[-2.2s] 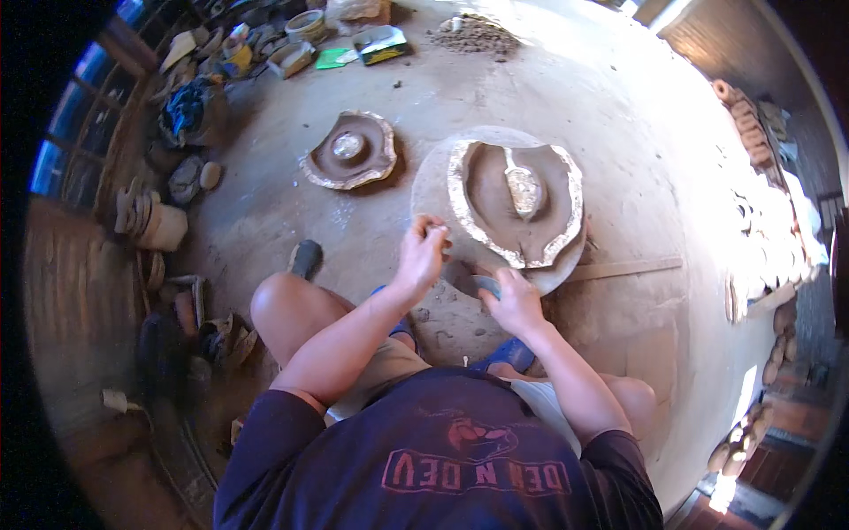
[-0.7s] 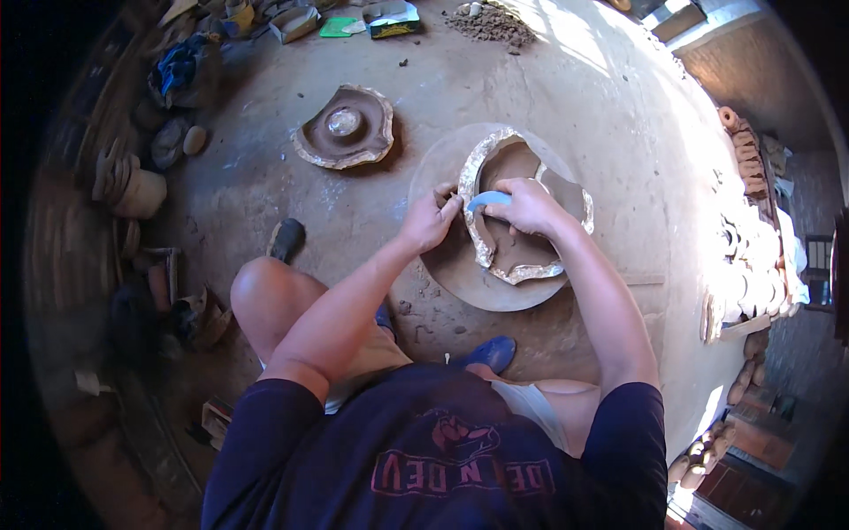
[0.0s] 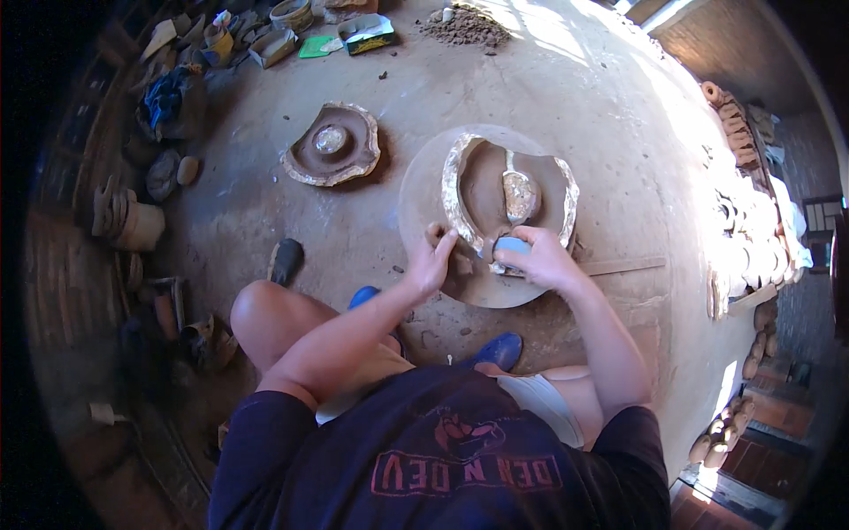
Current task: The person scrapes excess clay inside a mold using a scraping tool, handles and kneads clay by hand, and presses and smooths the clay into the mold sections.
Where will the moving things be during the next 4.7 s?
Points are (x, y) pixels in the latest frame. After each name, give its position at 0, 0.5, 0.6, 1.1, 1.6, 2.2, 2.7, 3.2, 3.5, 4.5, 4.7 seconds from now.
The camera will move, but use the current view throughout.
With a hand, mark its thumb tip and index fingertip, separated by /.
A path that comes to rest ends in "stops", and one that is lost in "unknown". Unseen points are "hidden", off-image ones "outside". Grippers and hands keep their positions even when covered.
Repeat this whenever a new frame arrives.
large clay-lined plaster mold: (511, 201) (476, 189) (473, 190) (471, 201) (478, 202) (472, 201) (486, 207) (489, 207) (479, 203) (486, 200) (476, 197)
round pottery turntable: (488, 216) (471, 212) (469, 213) (472, 211) (466, 207) (456, 205) (467, 215) (466, 216) (456, 218) stops
blue plastic scraper: (511, 249) (516, 209) (506, 210) (506, 221) (504, 230) (517, 187) (467, 168) (449, 173) (462, 198) (466, 179) (464, 180)
handful of clay scraps: (436, 235) (377, 167) (383, 174) (433, 256) (399, 212) (390, 208) (415, 247) (417, 241) (412, 248) (434, 239) (419, 240)
left hand: (456, 233)/(457, 228) (392, 172)/(388, 165) (394, 179)/(390, 172) (441, 261)/(444, 262) (411, 216)/(404, 218) (413, 203)/(411, 217) (422, 211)/(427, 225) (412, 206)/(420, 218) (411, 206)/(420, 223) (430, 203)/(439, 220) (421, 207)/(424, 206)
right hand: (495, 262)/(501, 255) (517, 208)/(513, 213) (512, 207)/(508, 213) (509, 216)/(506, 223) (508, 222)/(506, 227) (512, 186)/(516, 177) (464, 182)/(474, 177) (445, 189)/(458, 175) (477, 196)/(476, 187) (464, 203)/(464, 196) (472, 185)/(470, 178)

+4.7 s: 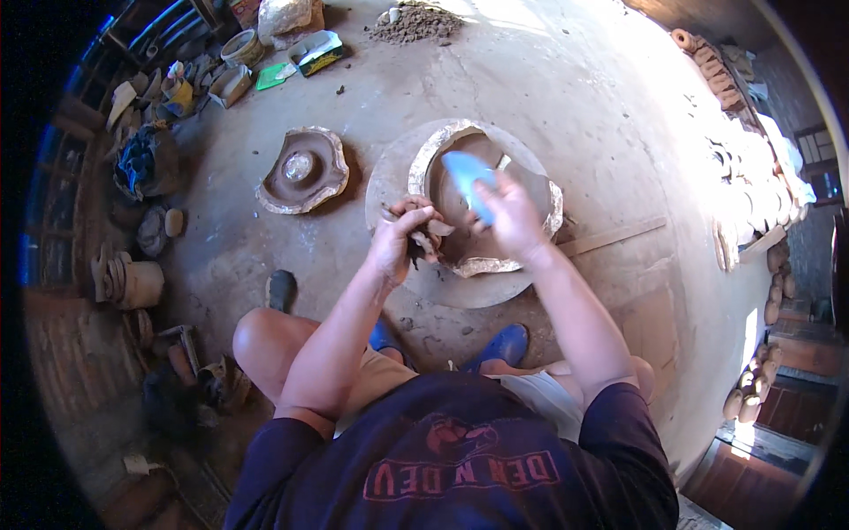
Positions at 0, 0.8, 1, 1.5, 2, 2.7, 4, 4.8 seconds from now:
large clay-lined plaster mold: (483, 197) (477, 200) (474, 201) (477, 199) (466, 191) (474, 191) stops
blue plastic scraper: (471, 180) (505, 166) (512, 183) (511, 215) (509, 239) (505, 277) stops
handful of clay scraps: (426, 238) (417, 251) (417, 254) (457, 281) (428, 264) (467, 297) (640, 515) hidden
left hand: (429, 206)/(432, 205) (427, 227)/(425, 230) (428, 231)/(424, 232) (461, 249)/(463, 266) (428, 240)/(434, 243) (422, 268)/(462, 262) (599, 259)/(579, 269) (475, 246)/(472, 228)
right hand: (479, 186)/(478, 179) (506, 163)/(505, 159) (512, 180)/(513, 177) (507, 214)/(508, 215) (460, 234)/(477, 198) (469, 295)/(475, 291) (647, 504)/(644, 511) (580, 364)/(592, 371)

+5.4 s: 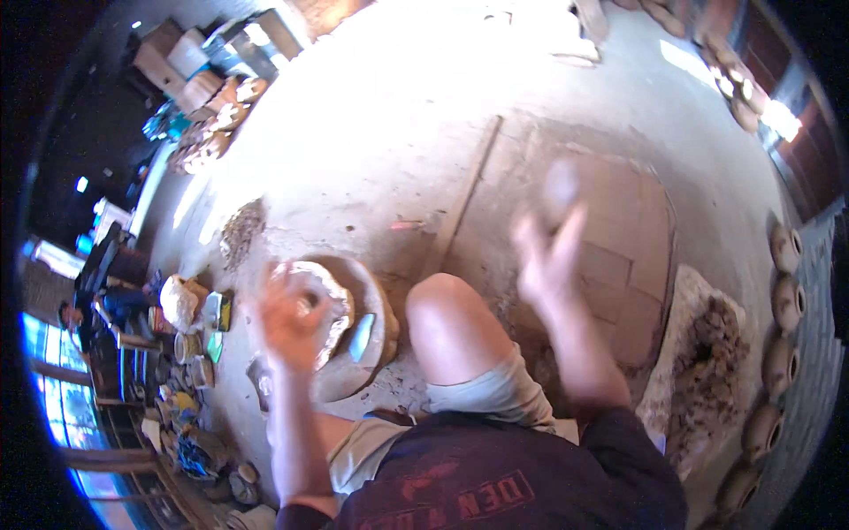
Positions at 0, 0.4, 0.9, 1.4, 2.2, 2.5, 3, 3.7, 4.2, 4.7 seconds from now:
kneaded piece of clay: (560, 189) (315, 356) (306, 391) (243, 389) (295, 378) (329, 379) (333, 375) (344, 340) (360, 290) (297, 335)
left hand: (249, 299)/(280, 271) (280, 319)/(315, 296) (265, 369)/(309, 336) (235, 378)/(234, 344) (295, 381)/(297, 347) (315, 383)/(310, 352) (323, 397)/(316, 377) (305, 367)/(282, 329) (310, 357)/(309, 320) (238, 312)/(270, 277)
right hand: (510, 233)/(538, 194) (312, 398)/(278, 297) (286, 392)/(298, 366) (231, 388)/(240, 330) (290, 400)/(278, 372) (347, 387)/(331, 371) (361, 378)/(352, 363) (352, 308)/(345, 317) (522, 252)/(549, 257) (299, 340)/(278, 280)

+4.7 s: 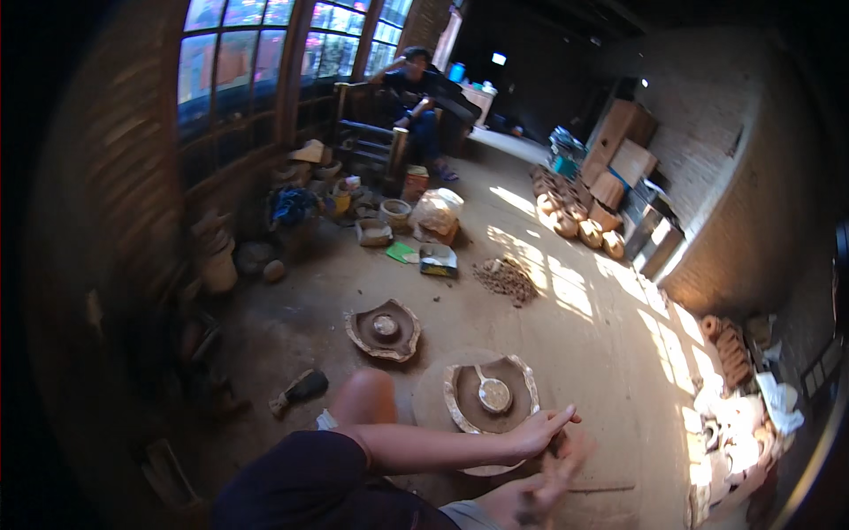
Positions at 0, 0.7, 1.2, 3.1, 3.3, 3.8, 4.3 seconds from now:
kneaded piece of clay: (552, 453) (532, 467) (537, 456) (495, 426) (506, 427) (492, 423) (468, 420)
left hand: (571, 408)/(575, 415) (545, 456)/(553, 422) (539, 451)/(544, 411) (505, 411)/(511, 375) (501, 412)/(508, 376) (492, 410)/(493, 376) (479, 406)/(463, 426)
right hand: (571, 470)/(594, 438) (544, 470)/(543, 430) (542, 472)/(543, 435) (509, 425)/(506, 400) (502, 424)/(502, 406) (506, 412)/(492, 394) (465, 420)/(469, 418)

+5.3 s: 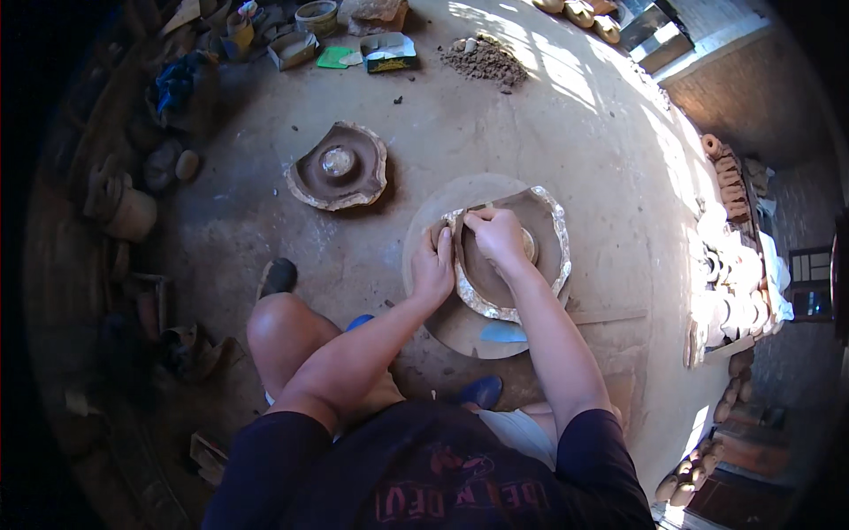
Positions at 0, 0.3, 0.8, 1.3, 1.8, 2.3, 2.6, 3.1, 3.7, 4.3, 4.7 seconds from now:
kneaded piece of clay: (467, 220) (460, 226) (465, 236) (465, 242) (463, 247) (474, 263) (473, 268) (475, 272) (476, 275) (484, 280) (484, 288)
left hand: (448, 231)/(440, 224) (447, 218)/(441, 216) (451, 211)/(441, 210) (454, 205)/(448, 205) (454, 201)/(450, 204) (461, 202)/(452, 203) (465, 199)/(458, 198) stops
right hand: (469, 219)/(473, 217) (466, 220)/(468, 227) (466, 231)/(466, 241) (463, 247)/(471, 246) (464, 256)/(467, 260) (474, 267)/(477, 269) (475, 274)/(478, 271) (480, 285)/(480, 280) (488, 297)/(490, 285) (499, 303)/(500, 291) (504, 309)/(504, 298)

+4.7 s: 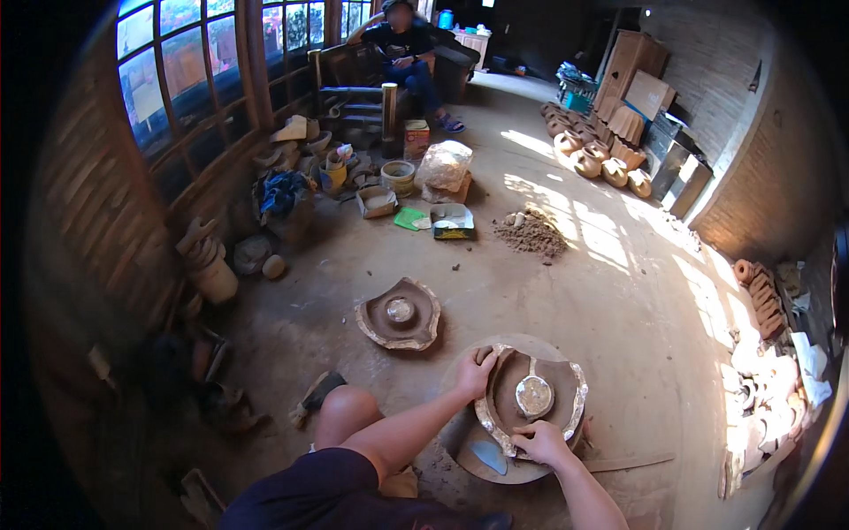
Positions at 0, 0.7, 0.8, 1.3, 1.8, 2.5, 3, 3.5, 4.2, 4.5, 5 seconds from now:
round pottery turntable: (512, 409) (512, 409) (512, 409) (512, 409) (509, 411) (509, 406) (505, 409) (502, 423) stops
kneaded piece of clay: (501, 423) (523, 439) (525, 441) (526, 437) (523, 450) (522, 443) (498, 446) (521, 409) (513, 431) (510, 433) (551, 425)
left hand: (496, 354)/(491, 348) (492, 356)/(486, 351) (493, 357)/(488, 352) (496, 361)/(484, 357) (484, 360)/(482, 359) (476, 359)/(460, 355) (479, 361)/(477, 359) (524, 390)/(510, 413) (523, 417)/(527, 427) (524, 420)/(514, 433) (476, 361)/(478, 373)
right hand: (516, 440)/(518, 433) (525, 438)/(527, 438) (527, 438)/(529, 438) (528, 441)/(533, 443) (524, 455)/(526, 455) (523, 449)/(531, 428) (492, 433)/(493, 424) (510, 413)/(526, 386) (514, 430)/(521, 418) (513, 435)/(517, 424) (537, 421)/(542, 417)

